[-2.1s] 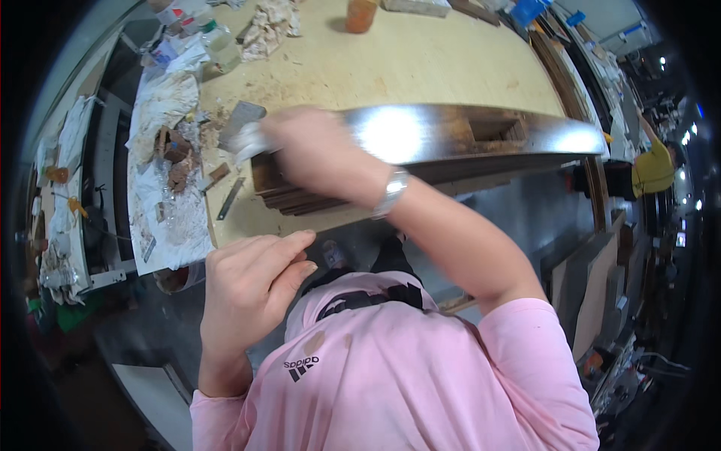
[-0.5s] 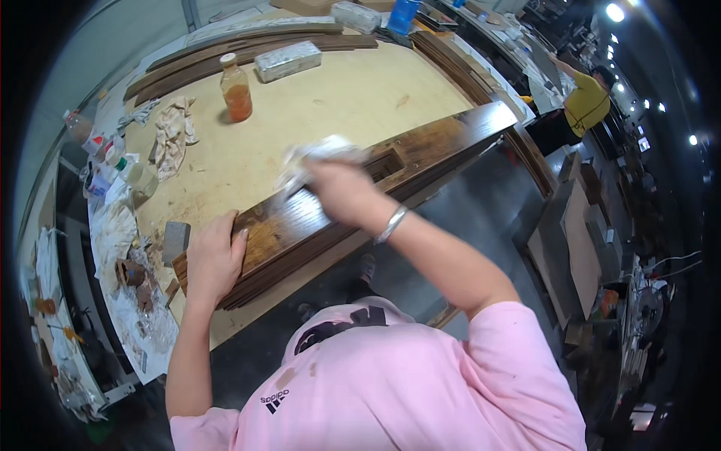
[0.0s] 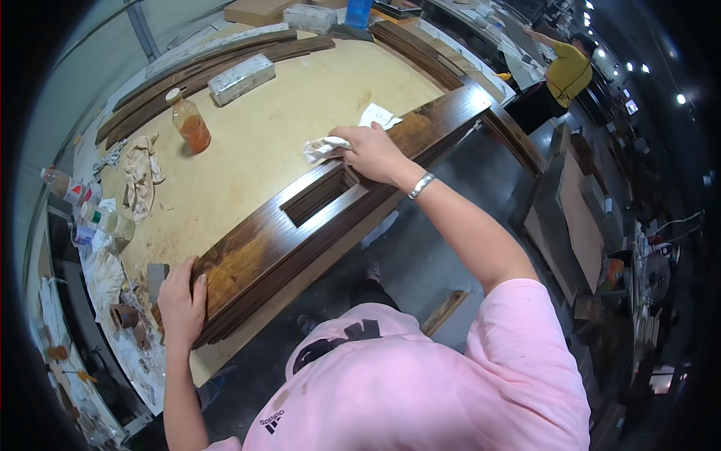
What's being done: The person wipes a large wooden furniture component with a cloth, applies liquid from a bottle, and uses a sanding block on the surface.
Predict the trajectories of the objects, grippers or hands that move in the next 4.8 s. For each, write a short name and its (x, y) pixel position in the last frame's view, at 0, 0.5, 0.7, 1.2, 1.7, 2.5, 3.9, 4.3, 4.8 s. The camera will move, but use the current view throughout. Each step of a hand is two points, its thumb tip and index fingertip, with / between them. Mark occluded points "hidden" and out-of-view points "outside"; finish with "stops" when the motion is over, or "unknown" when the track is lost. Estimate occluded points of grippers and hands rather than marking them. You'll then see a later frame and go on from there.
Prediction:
stained white wiping cloth: (344, 138) (462, 76) (465, 58) (481, 73) (457, 118) (346, 191) (331, 179) (306, 194) (300, 194)
small narrow wood-and-sandpaper block: hidden hidden hidden hidden hidden hidden (398, 146) (441, 151) (483, 121)
left hand: (200, 278)/(191, 259) (171, 299)/(169, 295) (155, 307)/(153, 308) (143, 316)/(143, 321) (143, 315)/(141, 318) (180, 280)/(176, 287) (331, 200)/(326, 154) (318, 200)/(311, 163) (314, 202)/(306, 167)
right hand: (346, 148)/(335, 140) (469, 82)/(467, 77) (466, 72)/(462, 63) (481, 82)/(481, 77) (450, 143)/(445, 135) (384, 225)/(375, 210) (403, 159)/(407, 141) (441, 157)/(446, 148) (475, 130)/(480, 130)

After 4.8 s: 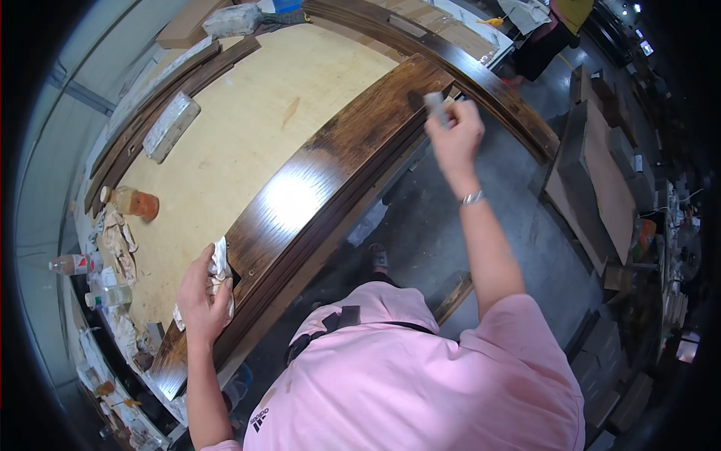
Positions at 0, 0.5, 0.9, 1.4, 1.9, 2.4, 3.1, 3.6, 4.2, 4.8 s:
stained white wiping cloth: (219, 271) (219, 271) (221, 270) (165, 338) (168, 338) (152, 369) (155, 373) (157, 352) (176, 354) (247, 268)
small narrow wood-and-sandpaper block: (437, 109) (433, 110) (399, 132) (202, 358) (193, 378) (160, 383) (158, 373) (158, 373) (158, 373) hidden
left hand: (226, 283)/(209, 248) (227, 283)/(209, 250) (218, 280)/(208, 254) (149, 318)/(154, 310) (150, 311)/(153, 306) (178, 375)/(165, 361) (155, 365)/(148, 359) (163, 348)/(156, 332) (145, 352)/(151, 338) (160, 349)/(158, 339)
right hand: (435, 119)/(443, 116) (431, 116)/(440, 113) (401, 138)/(408, 130) (217, 357)/(210, 356) (211, 372)/(202, 374) (177, 375)/(166, 353) (168, 365)/(151, 356) (185, 369)/(172, 367) (207, 362)/(186, 358) (282, 277)/(249, 269)

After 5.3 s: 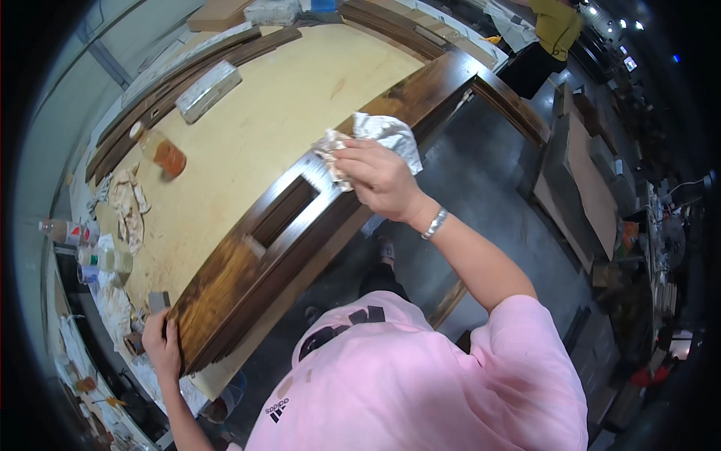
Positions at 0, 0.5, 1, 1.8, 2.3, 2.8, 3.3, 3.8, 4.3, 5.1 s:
stained white wiping cloth: (374, 140) (417, 80) (490, 62) (248, 229) (205, 279) (157, 325) (157, 384) (145, 353) (200, 279) (197, 386)
long dark wooden board with rectangular cutout: (315, 186) (315, 186) (315, 186) (315, 186) (315, 186) (315, 186) (301, 207) (296, 200) (293, 212) (293, 212)
left hand: (170, 322)/(167, 312) (153, 325)/(164, 331) (154, 325)/(162, 334) (293, 255)/(269, 229) (255, 286)/(230, 268) (184, 330)/(179, 323) (165, 399)/(154, 395) (164, 369)/(149, 366) (253, 243)/(231, 227) (183, 378)/(181, 373)
right hand: (354, 176)/(335, 164) (378, 125)/(366, 112) (490, 52)/(488, 49) (370, 185)/(324, 136) (372, 176)/(329, 135) (375, 175)/(333, 136) (377, 149)/(359, 137) (359, 170)/(321, 133) (375, 185)/(327, 154) (382, 176)/(320, 144)

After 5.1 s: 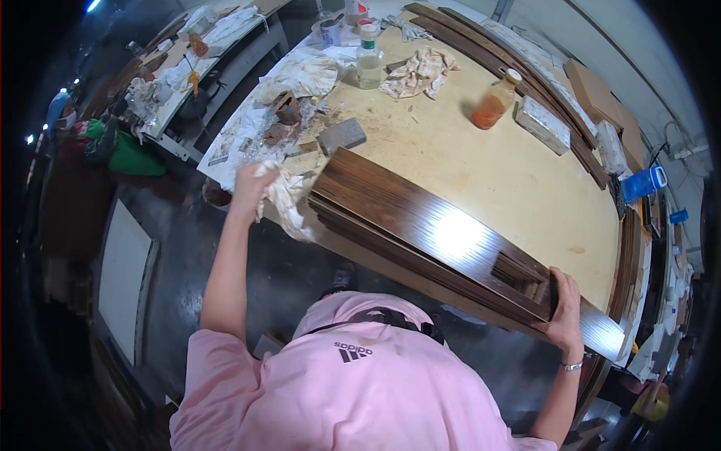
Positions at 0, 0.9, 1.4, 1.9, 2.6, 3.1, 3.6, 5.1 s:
stained white wiping cloth: (285, 198) (311, 226) (316, 232) (315, 231) (308, 194) (297, 173) (297, 173) (349, 212)
small narrow wood-and-sandpaper block: (306, 148) (467, 164) (408, 145) (382, 153) (474, 194) (467, 194) (468, 192) (409, 171)
gray rectangular sanding sponge: (342, 136) (342, 136) (342, 136) (342, 136) (342, 136) (353, 124) (357, 137) (355, 138)
left hand: (277, 173)/(278, 167) (358, 263)/(367, 204) (366, 265)/(376, 204) (366, 265)/(373, 204) (326, 181)/(334, 172) (341, 129)/(345, 112) (348, 144)/(354, 132) (341, 221)/(374, 183)
right hand: (535, 325)/(553, 270) (413, 162)/(419, 133) (375, 149)/(364, 135) (348, 145)/(360, 144) (452, 176)/(453, 186) (451, 183)/(451, 188) (451, 180)/(452, 186) (409, 166)/(417, 175)

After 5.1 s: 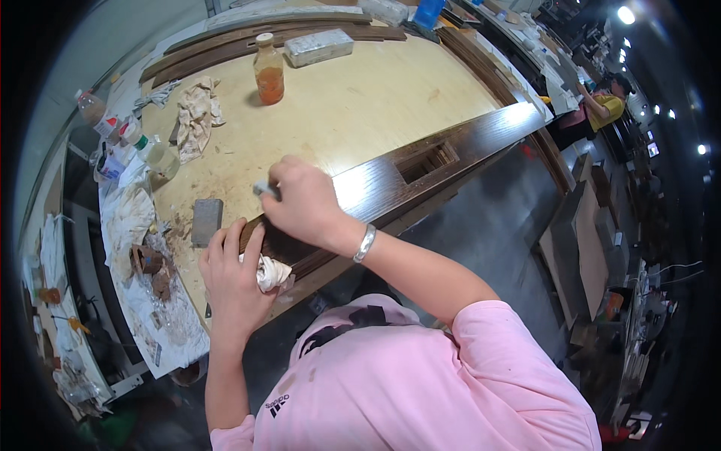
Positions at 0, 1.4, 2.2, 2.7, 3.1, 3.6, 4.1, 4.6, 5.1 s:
stained white wiping cloth: (272, 273) (364, 216) (351, 204) (364, 196) (363, 194) (353, 197) (341, 200) stops
small narrow wood-and-sandpaper block: (266, 191) (462, 119) (490, 109) (522, 98) (528, 101) (530, 116) (524, 143) (536, 132) (521, 138)
left hand: (274, 284)/(259, 233) (353, 220)/(344, 193) (331, 200)/(317, 192) (339, 193)/(327, 184) (340, 193)/(325, 185) (331, 197)/(315, 185) (318, 199)/(304, 186) (319, 196)/(309, 186) (323, 197)/(312, 190)
right hand: (265, 191)/(278, 189) (461, 121)/(467, 125) (491, 112)/(493, 113) (522, 96)/(524, 100) (526, 99)/(528, 98) (533, 120)/(532, 116) (522, 146)/(525, 139) (534, 134)/(537, 132) (520, 141)/(523, 136)

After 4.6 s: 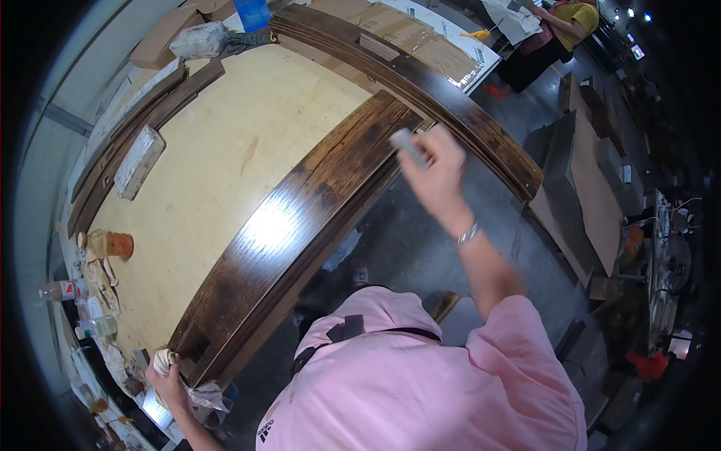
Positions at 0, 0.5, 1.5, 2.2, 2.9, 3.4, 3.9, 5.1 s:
stained white wiping cloth: (176, 373) (173, 370) (167, 402) (170, 403) (165, 402) (153, 361) (139, 353) (139, 353)
small narrow wood-and-sandpaper block: (409, 148) (346, 207) (172, 416) (227, 367) (313, 251) (166, 367) (141, 416) (133, 389)
flat wooden stirring stick: hidden hidden hidden hidden hidden (126, 416) (132, 384) (132, 395)
left hand: (172, 359)/(164, 352) (175, 357)/(169, 352) (155, 390)/(156, 387) (155, 392)/(154, 386) (154, 393)/(147, 384) (117, 350)/(103, 339) (144, 384)/(147, 383) (135, 387)/(136, 387)
right hand: (405, 153)/(411, 145) (346, 211)/(348, 201) (184, 417)/(177, 418) (227, 367)/(234, 374) (308, 256)/(325, 255) (166, 368)/(162, 363) (135, 412)/(138, 412) (127, 386)/(133, 390)

